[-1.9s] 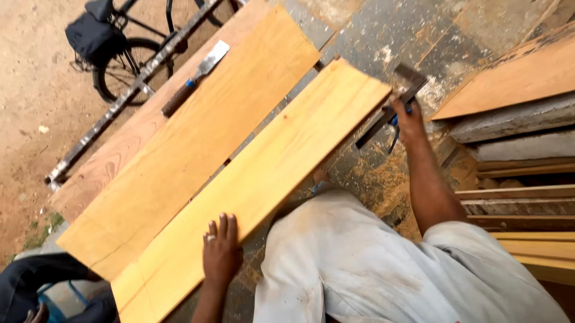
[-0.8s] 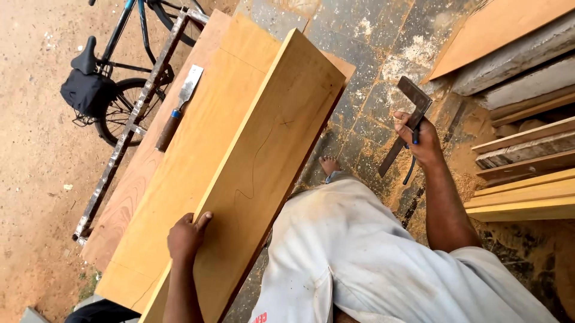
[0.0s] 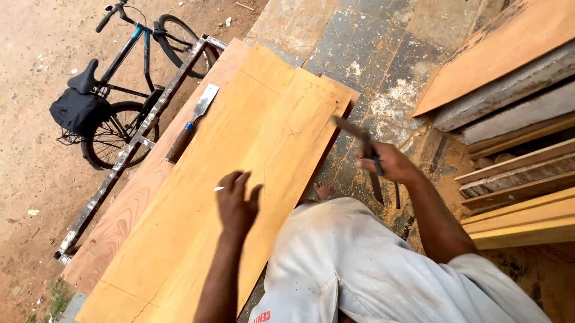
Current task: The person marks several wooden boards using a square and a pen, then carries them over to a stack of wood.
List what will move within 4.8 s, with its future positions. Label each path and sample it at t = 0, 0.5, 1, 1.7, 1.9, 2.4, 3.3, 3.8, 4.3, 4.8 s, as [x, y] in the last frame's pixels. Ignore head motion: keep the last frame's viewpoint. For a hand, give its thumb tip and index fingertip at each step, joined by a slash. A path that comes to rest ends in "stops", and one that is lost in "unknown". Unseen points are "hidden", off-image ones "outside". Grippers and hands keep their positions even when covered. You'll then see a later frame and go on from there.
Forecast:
yellow wooden board with zigzag pen mark: [252, 197] [252, 197] [252, 197] [252, 197] [252, 197] [264, 195] [265, 210] stops
dark metal try square: [365, 148] [226, 215] [234, 186] [286, 120] [283, 112] [280, 106] [287, 95] [288, 95] [290, 95] [294, 98]
black pen with blue ends: [376, 162] [274, 161] [297, 127] [327, 76] [323, 86] [325, 73] [308, 77] [308, 82] [314, 77] [363, 101]
left hand: [261, 185]/[248, 173] [213, 231]/[201, 230] [218, 205]/[203, 201] [266, 124]/[256, 119] [266, 121]/[255, 114] [272, 116]/[259, 112] [281, 107]/[268, 103] stops
right hand: [356, 162]/[358, 157] [265, 181]/[266, 163] [288, 141]/[285, 121] [319, 90]/[317, 70] [316, 100]/[312, 81] [315, 86]/[317, 78] [298, 85]/[295, 82] [298, 88]/[294, 87] [301, 83]/[298, 83] [351, 106]/[346, 108]

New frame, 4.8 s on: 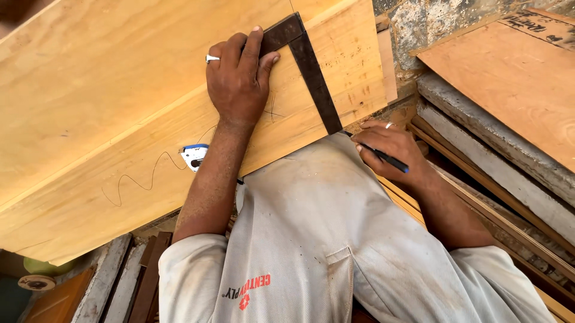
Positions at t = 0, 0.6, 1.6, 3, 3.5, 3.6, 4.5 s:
dark metal try square: [305, 56] [302, 57] [119, 228] [66, 225] stops
black pen with blue ends: [377, 153] [362, 43] [166, 204] [211, 141] stops
left hand: [278, 55]/[257, 30] [271, 52]/[253, 32] [66, 208]/[26, 210] [60, 188]/[31, 184] stops
right hand: [361, 141]/[355, 135] [337, 33]/[334, 20] [158, 216]/[144, 200] [199, 143]/[199, 130] [199, 143]/[199, 130] [199, 141]/[200, 129] [199, 140]/[201, 126]

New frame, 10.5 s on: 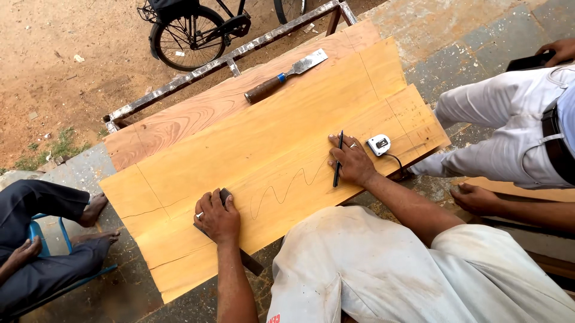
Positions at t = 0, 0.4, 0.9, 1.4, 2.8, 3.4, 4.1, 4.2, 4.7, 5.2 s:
dark metal try square: [213, 237] [215, 236] [215, 235] [224, 197] [224, 196] [221, 228] [222, 237] [221, 238] [207, 225] [217, 213]
black pen with blue ends: [338, 159] [338, 158] [339, 158] [340, 157] [341, 157] [341, 159] [342, 160] [341, 160] [331, 159] [270, 183]
left hand: [230, 197]/[218, 191] [230, 198]/[218, 191] [230, 197]/[218, 191] [231, 196]/[219, 189] [230, 196]/[217, 190] [231, 198]/[217, 192] [235, 196]/[222, 191] [236, 195]/[224, 190] [237, 195]/[229, 186] [241, 185]/[233, 177]
right hand: [330, 162]/[333, 151] [331, 162]/[333, 151] [331, 161]/[334, 150] [333, 159]/[337, 150] [333, 159]/[336, 150] [334, 163]/[336, 151] [334, 163]/[336, 154] [334, 162]/[335, 154] [323, 162]/[324, 153] [264, 186]/[260, 179]

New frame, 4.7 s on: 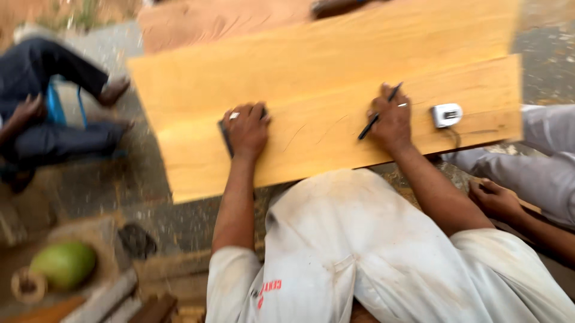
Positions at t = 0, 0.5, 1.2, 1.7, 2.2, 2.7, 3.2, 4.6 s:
dark metal try square: [228, 139] [240, 130] [215, 139] [213, 140] [215, 140] [216, 140] [218, 141] [231, 134]
black pen with blue ends: [380, 111] [306, 116] [303, 117] [302, 117] [300, 117] [298, 117] [277, 101] [204, 187]
left hand: [268, 118]/[262, 106] [275, 109]/[268, 98] [253, 105]/[242, 104] [243, 106]/[236, 102] [241, 106]/[237, 102] [241, 105]/[237, 103] [241, 110]/[235, 106] [261, 117]/[241, 102]
right hand: [370, 112]/[375, 103] [297, 118]/[297, 109] [292, 122]/[296, 112] [291, 121]/[296, 112] [291, 120]/[294, 112] [289, 120]/[293, 112] [268, 99]/[263, 84] [207, 200]/[207, 196]

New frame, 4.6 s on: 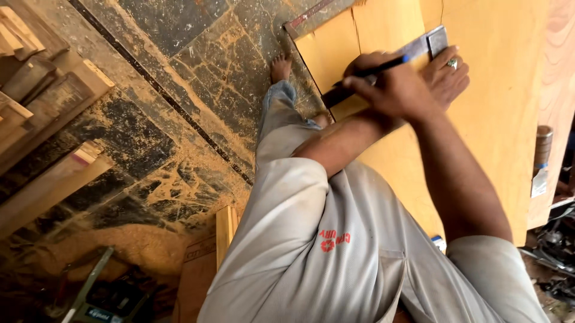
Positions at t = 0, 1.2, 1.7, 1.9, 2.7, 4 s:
yellow wooden board with zigzag pen mark: [404, 148] [404, 148] [404, 148] [404, 148] [404, 148] [375, 114]
dark metal try square: [411, 51] [408, 42] [425, 34] [420, 33] [520, 252] outside
black pen with blue ends: [373, 71] [460, 106] [413, 215] [456, 253] [477, 240] outside
left hand: [449, 94]/[482, 71] [463, 81]/[461, 76] [455, 77]/[459, 63] [461, 76]/[460, 56] [538, 305]/[518, 264] outside
right hand: [352, 81]/[354, 75] [430, 112]/[434, 110] [409, 205]/[406, 202] [455, 239]/[453, 232] [464, 244]/[482, 226] outside

